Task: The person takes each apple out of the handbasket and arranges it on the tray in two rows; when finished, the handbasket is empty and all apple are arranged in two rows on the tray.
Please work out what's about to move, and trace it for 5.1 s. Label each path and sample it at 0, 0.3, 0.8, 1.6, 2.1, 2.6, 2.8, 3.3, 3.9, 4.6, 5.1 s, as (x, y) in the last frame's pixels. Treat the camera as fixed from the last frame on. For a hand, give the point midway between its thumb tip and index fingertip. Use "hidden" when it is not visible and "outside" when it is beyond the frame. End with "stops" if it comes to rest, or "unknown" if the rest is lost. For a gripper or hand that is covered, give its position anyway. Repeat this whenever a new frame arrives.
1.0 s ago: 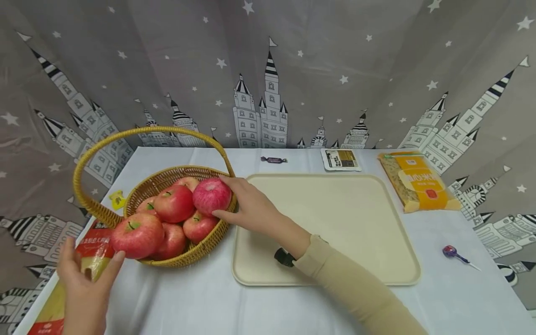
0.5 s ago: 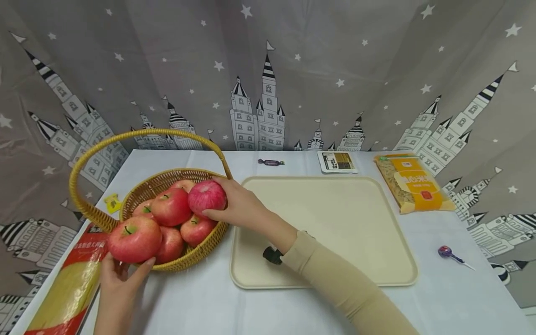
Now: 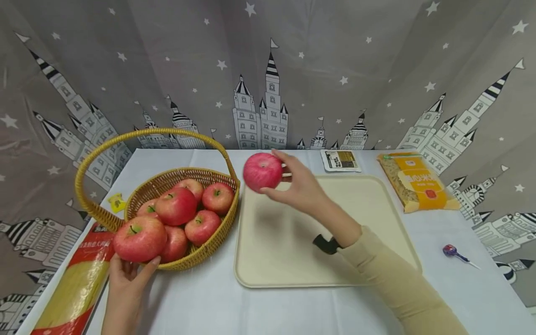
deep pink apple: (262, 172) (345, 168) (373, 183) stops
red apple: (176, 206) (176, 206) (176, 206) (176, 206) (176, 206) (176, 205) (174, 206) (216, 188) (332, 177) (332, 181) (335, 182)
right hand: (258, 171) (335, 168) (365, 181) (328, 167) (228, 190) (166, 201) (165, 201) (209, 186) (321, 177) (316, 174) (230, 195)

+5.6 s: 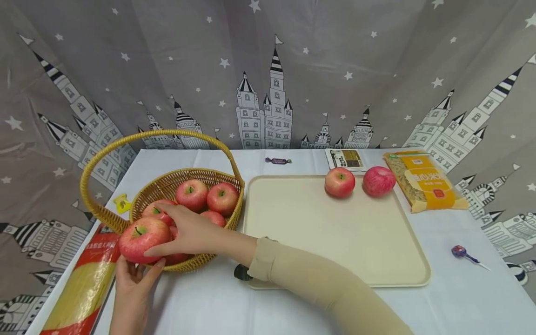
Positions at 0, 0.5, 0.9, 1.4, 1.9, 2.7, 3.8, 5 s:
red apple: (145, 240) (176, 225) (241, 185) (286, 174) (304, 177) (307, 183) stops
red apple: (213, 220) (213, 220) (213, 220) (213, 220) (213, 220) (213, 220) (202, 230) (263, 188)
right hand: (143, 227) (166, 218) (232, 183) (276, 170) (294, 172) (267, 177) (190, 228) (250, 184)

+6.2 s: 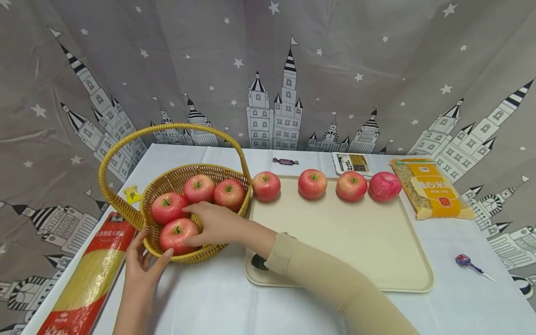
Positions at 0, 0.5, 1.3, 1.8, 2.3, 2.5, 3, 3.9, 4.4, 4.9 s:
red apple: (179, 236) (179, 232) (373, 209) (398, 223) stops
red apple: (229, 195) (229, 195) (229, 195) (229, 195) (229, 195) (229, 195) (228, 194) (215, 200) (277, 205) (350, 218)
right hand: (175, 226) (170, 230) (358, 207) (387, 219) (355, 205) (311, 205) (217, 194) (204, 199) (264, 203) (335, 212)

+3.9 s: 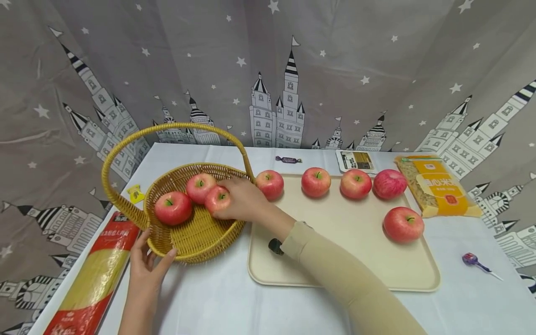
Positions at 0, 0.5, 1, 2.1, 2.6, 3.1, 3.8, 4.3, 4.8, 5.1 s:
red apple: (219, 200) (281, 206) (354, 218) (360, 214) stops
red apple: (200, 187) (200, 187) (200, 187) (200, 187) (200, 186) (200, 188) (300, 205) (315, 214) stops
right hand: (207, 198) (268, 202) (339, 211) (233, 189) (190, 185) (192, 187) (286, 204) (303, 210) (264, 197) (211, 199)

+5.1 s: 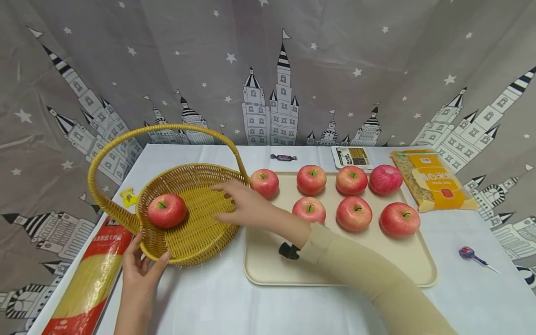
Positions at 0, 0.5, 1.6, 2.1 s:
red apple: (167, 210) (164, 210) (245, 192) (259, 220)
right hand: (203, 201) (156, 206) (234, 194) (248, 217)

